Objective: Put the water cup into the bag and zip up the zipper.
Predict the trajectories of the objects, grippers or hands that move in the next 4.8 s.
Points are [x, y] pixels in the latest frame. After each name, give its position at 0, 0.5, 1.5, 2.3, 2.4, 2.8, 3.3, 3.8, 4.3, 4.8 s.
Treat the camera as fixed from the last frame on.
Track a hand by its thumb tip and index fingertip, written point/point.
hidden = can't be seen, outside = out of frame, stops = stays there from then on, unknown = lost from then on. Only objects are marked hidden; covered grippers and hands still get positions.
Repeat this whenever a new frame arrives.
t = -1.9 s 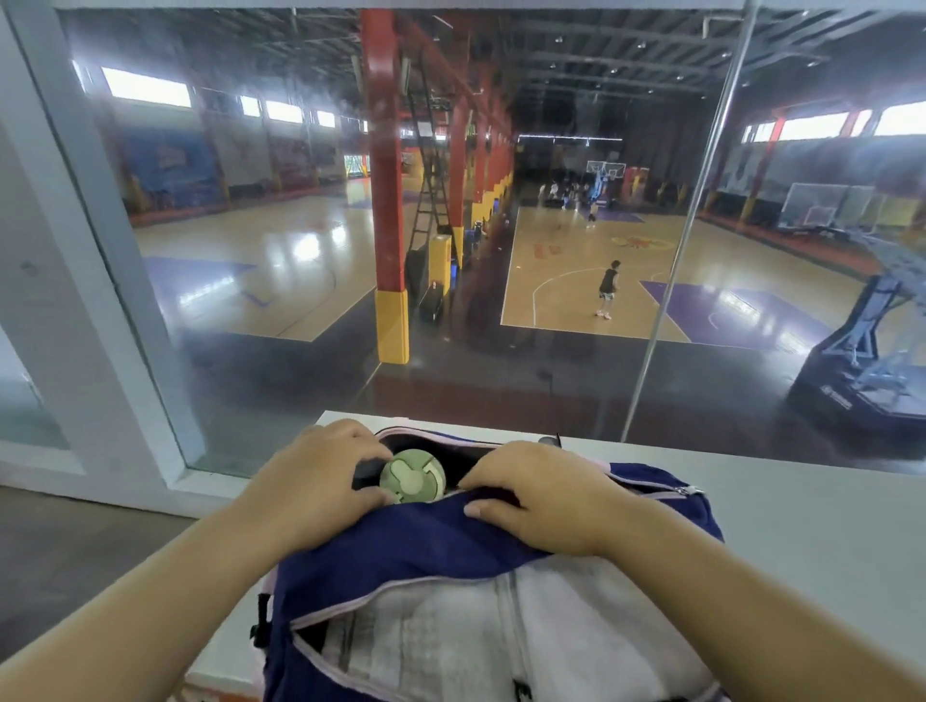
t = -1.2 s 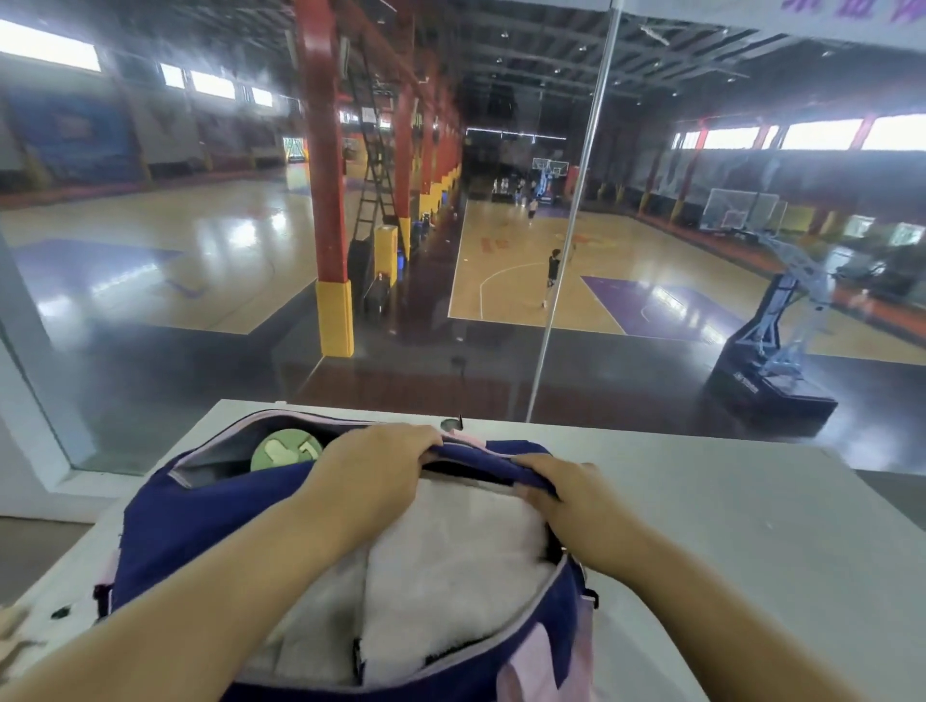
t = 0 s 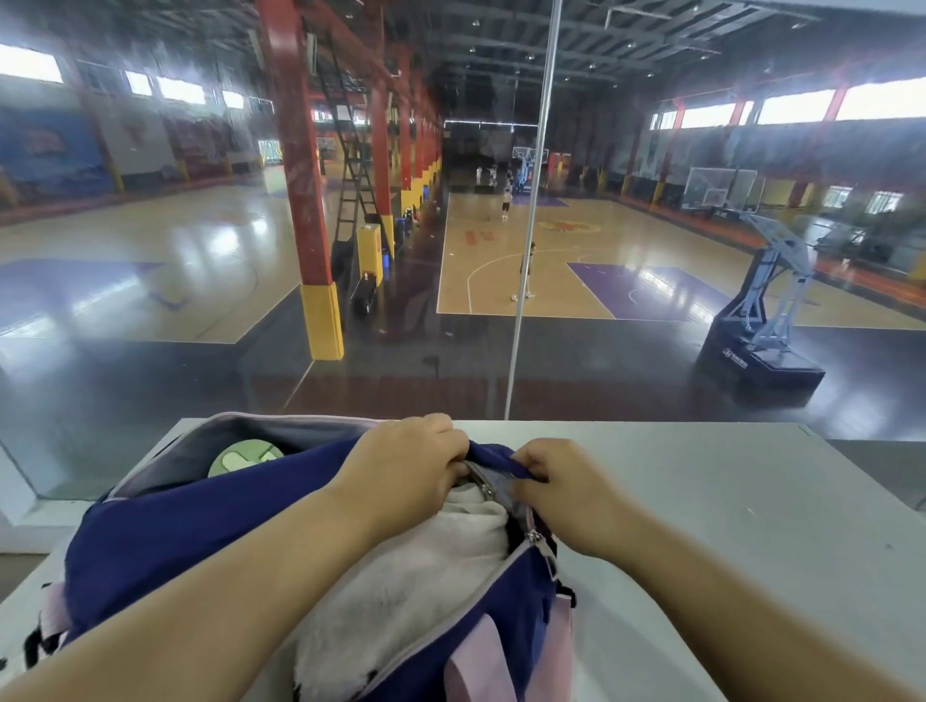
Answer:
navy duffel bag with pink straps: [311, 564] [315, 553] [325, 583] [322, 600] [326, 603] [318, 615] [312, 643] [292, 634] [308, 619] [360, 591]
left hand: [473, 449]/[463, 461] [509, 482]/[477, 488] [381, 458]/[378, 479] [220, 499]/[218, 509] [203, 503]/[199, 515] [121, 550]/[110, 569] [156, 572]/[108, 623] [456, 568]/[457, 551] [573, 563]/[563, 525] [579, 557]/[578, 563]
right hand: [517, 486]/[513, 495] [500, 458]/[490, 461] [532, 479]/[522, 469] [414, 454]/[401, 441] [406, 488]/[387, 465] [348, 477]/[330, 473] [370, 521]/[348, 504] [551, 587]/[546, 543] [579, 557]/[583, 588] [602, 569]/[575, 538]

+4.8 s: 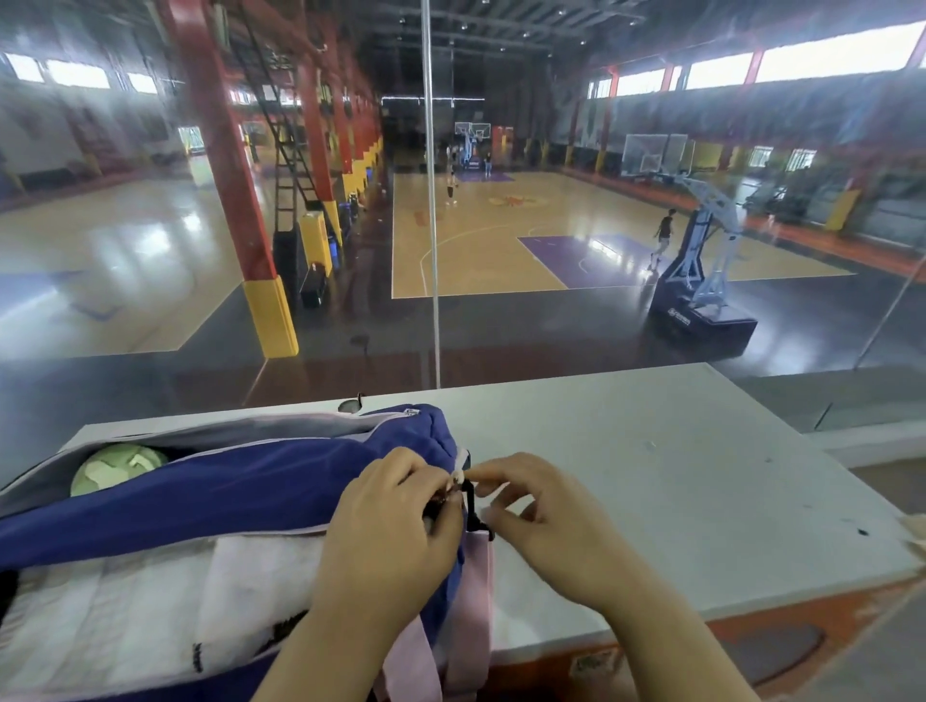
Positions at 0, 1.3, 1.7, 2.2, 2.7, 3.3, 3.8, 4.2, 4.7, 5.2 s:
navy duffel bag with pink straps: [231, 557] [202, 589] [194, 604] [199, 609] [206, 583] [245, 516] [253, 515] [237, 549] [252, 558] [269, 569]
left hand: [459, 498]/[457, 503] [91, 584]/[111, 575] outside outside [270, 453]/[268, 456] [442, 406]/[432, 422] [402, 377]/[396, 400] [187, 435]/[193, 466] [135, 444]/[151, 457] outside
right hand: [482, 506]/[454, 481] [339, 540]/[335, 546] [174, 635]/[163, 610] [185, 622]/[192, 621] [435, 456]/[448, 451] [443, 439]/[436, 422] [424, 407]/[417, 404] [453, 416]/[447, 411] [258, 455]/[246, 460] [299, 467]/[279, 459]

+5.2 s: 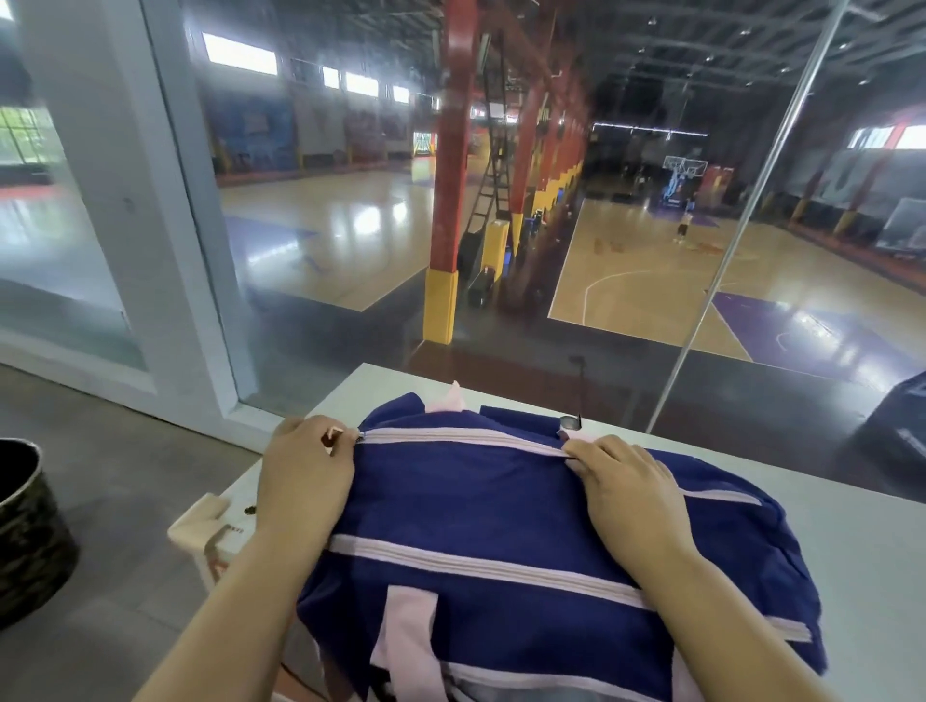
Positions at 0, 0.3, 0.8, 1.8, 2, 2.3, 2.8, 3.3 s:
navy duffel bag with pink straps: [550, 557] [545, 571] [534, 567] [551, 516] [550, 516] [555, 518] [555, 517] [560, 537]
left hand: [344, 429]/[349, 435] [431, 491]/[418, 463] [569, 643]/[572, 585] [644, 605]/[634, 596] [635, 600]/[622, 597] [469, 571]/[469, 582] [435, 557]/[432, 567] [514, 540]/[485, 527]
right hand: [580, 474]/[567, 460] [633, 518]/[631, 497] [707, 656]/[676, 611] [649, 658]/[641, 587] [641, 654]/[631, 601] [646, 661]/[640, 611] [627, 659]/[616, 620] [662, 622]/[642, 585]

